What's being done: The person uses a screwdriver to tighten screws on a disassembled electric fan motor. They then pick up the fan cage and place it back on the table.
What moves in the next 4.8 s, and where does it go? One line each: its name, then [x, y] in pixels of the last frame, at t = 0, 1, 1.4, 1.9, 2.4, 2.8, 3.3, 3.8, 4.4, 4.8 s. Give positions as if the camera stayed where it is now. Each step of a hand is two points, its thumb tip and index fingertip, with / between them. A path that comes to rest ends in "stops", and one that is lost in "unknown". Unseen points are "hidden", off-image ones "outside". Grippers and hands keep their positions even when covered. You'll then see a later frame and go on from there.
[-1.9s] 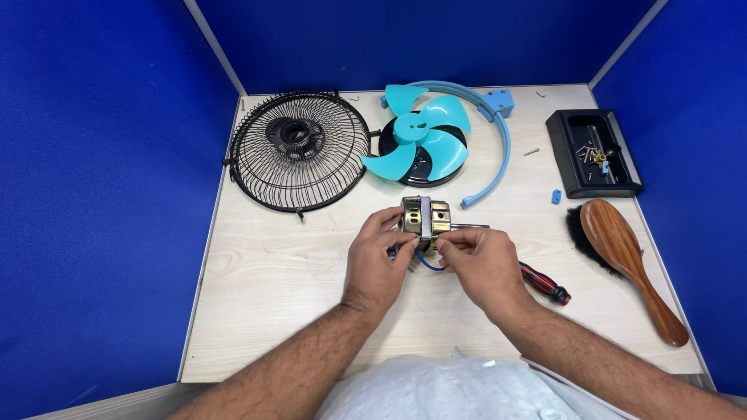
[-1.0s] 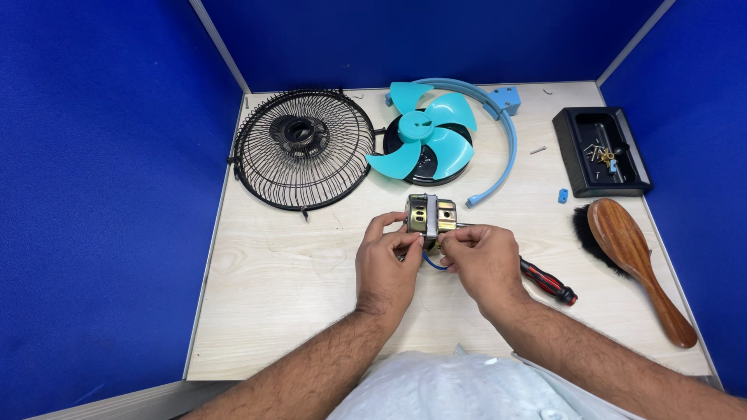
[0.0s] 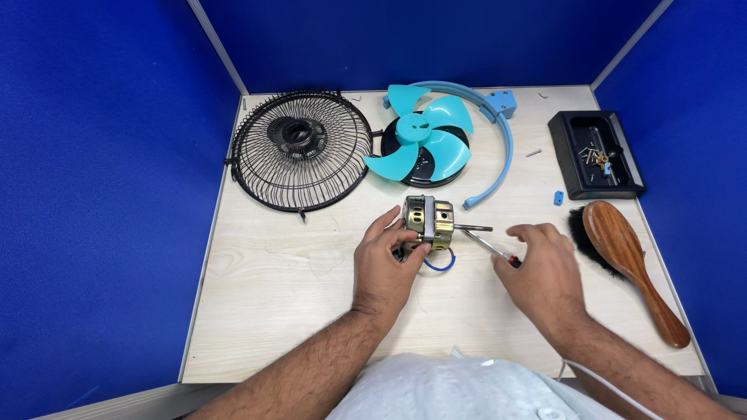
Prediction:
right hand: [496, 259]/[512, 236] [506, 280]/[517, 268] [512, 279]/[520, 264] [507, 271]/[514, 257] [506, 267]/[512, 255] [515, 281]/[520, 255] [521, 276]/[531, 261] stops

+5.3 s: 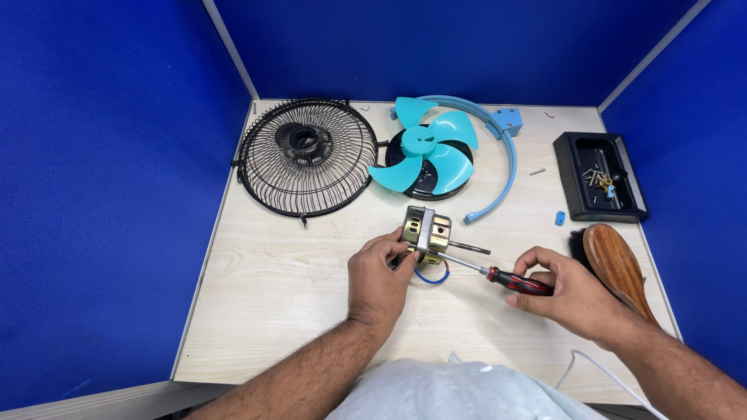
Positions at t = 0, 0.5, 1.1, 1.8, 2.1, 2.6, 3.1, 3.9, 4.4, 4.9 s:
red and black screwdriver: [494, 274] [491, 280] [491, 283] [491, 280] [490, 281] [492, 277] [497, 271] [503, 270] [506, 270] [508, 257]
left hand: [414, 257]/[408, 251] [413, 259]/[407, 254] [414, 258]/[409, 254] [416, 256]/[410, 251] [413, 256]/[409, 251] [415, 255]/[409, 251] [415, 247]/[410, 252] [420, 256]/[421, 210] [428, 256]/[431, 204] [426, 258]/[424, 205]
right hand: [504, 297]/[514, 283] [503, 298]/[512, 287] [502, 307]/[515, 297] [510, 288]/[517, 309] [504, 300]/[517, 297] [504, 297]/[520, 292] [515, 278]/[519, 279] [516, 290]/[527, 280] [523, 290]/[530, 272] [553, 237]/[541, 260]

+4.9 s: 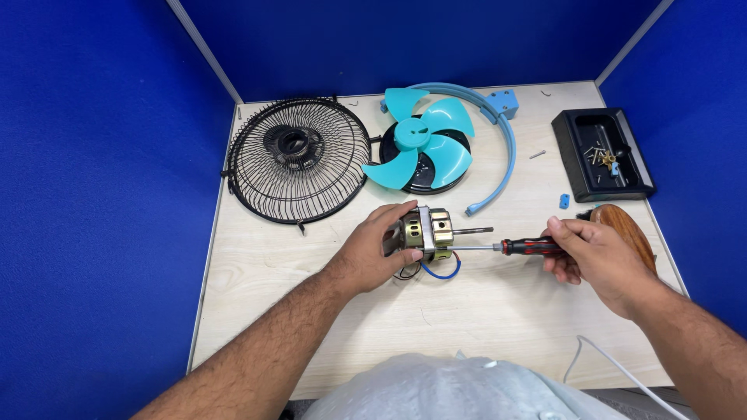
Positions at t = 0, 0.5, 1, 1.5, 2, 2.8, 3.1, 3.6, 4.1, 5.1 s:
metal fan motor: [426, 233] [423, 232] [425, 231] [423, 231] [424, 231] [414, 240] [404, 250] stops
red and black screwdriver: [507, 246] [506, 245] [505, 241] [503, 238] [503, 241] [492, 249] [481, 255] stops
left hand: [422, 256]/[416, 202] [420, 256]/[414, 202] [420, 256]/[412, 203] [419, 255]/[410, 202] [420, 255]/[410, 202] [409, 264]/[405, 212] [398, 277]/[393, 224] [398, 278]/[400, 222] stops
right hand: [550, 223]/[540, 247] [547, 222]/[539, 242] [555, 222]/[548, 231] [547, 226]/[545, 225] [548, 227]/[536, 228] [522, 231]/[517, 249] [512, 234]/[502, 250] [511, 245]/[502, 247] [516, 252]/[504, 247] [520, 238]/[515, 238]

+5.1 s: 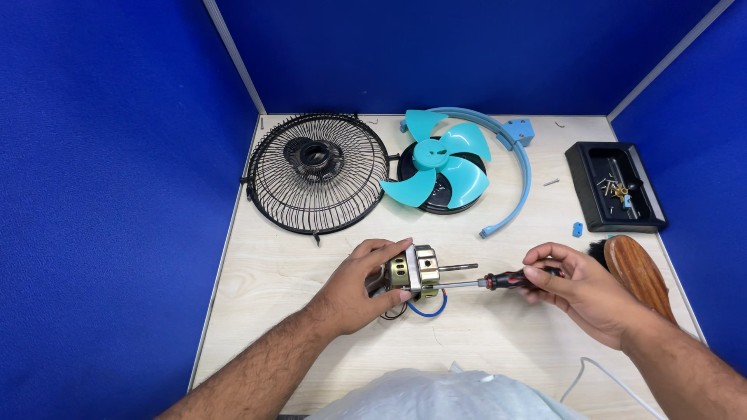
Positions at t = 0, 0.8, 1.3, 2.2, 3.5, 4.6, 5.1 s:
right hand: [531, 269]/[525, 269] [533, 259]/[519, 272] [521, 263]/[515, 277] [530, 254]/[530, 275] [542, 270]/[527, 270] [528, 254]/[519, 265] [527, 255]/[520, 260]

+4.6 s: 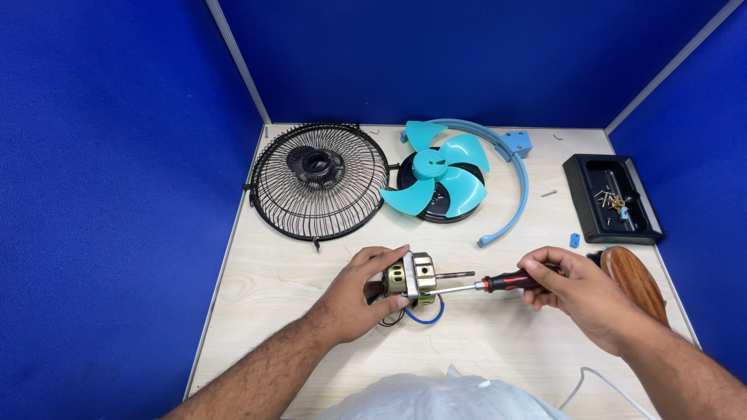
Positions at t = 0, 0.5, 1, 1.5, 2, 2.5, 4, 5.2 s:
right hand: [530, 262]/[521, 274] [529, 263]/[522, 269] [525, 263]/[523, 269] [532, 270]/[522, 269] [532, 275]/[520, 268] [531, 271]/[521, 270] [545, 262]/[530, 270] [522, 265]/[522, 283]

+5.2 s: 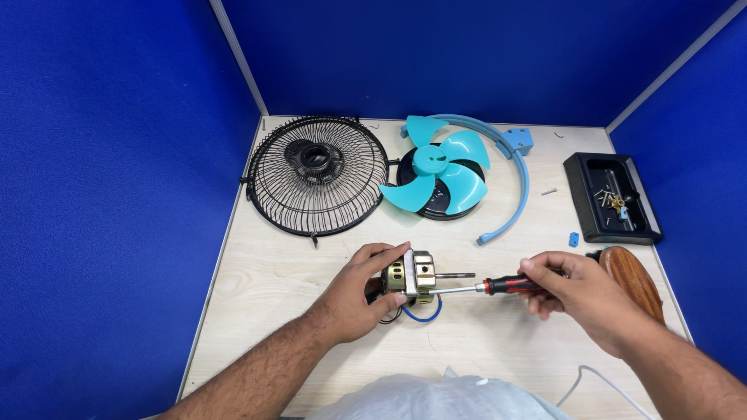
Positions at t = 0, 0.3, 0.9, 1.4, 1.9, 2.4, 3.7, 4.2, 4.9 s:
red and black screwdriver: [489, 287] [489, 289] [489, 288] [488, 288] [488, 290] [486, 292] [484, 308] [491, 299] [494, 295]
left hand: [404, 301]/[411, 244] [404, 303]/[411, 246] [403, 299]/[401, 286] [402, 297]/[400, 292] [402, 298]/[397, 295] [405, 308]/[397, 295] [404, 307]/[396, 295] [412, 303]/[404, 293] [412, 304]/[403, 294]
right hand: [519, 264]/[518, 281] [524, 259]/[523, 289] [526, 261]/[527, 291] [528, 265]/[525, 290] [527, 266]/[524, 287] [521, 282]/[520, 284] [523, 306]/[519, 320] [534, 293]/[532, 293] [545, 269]/[528, 295]

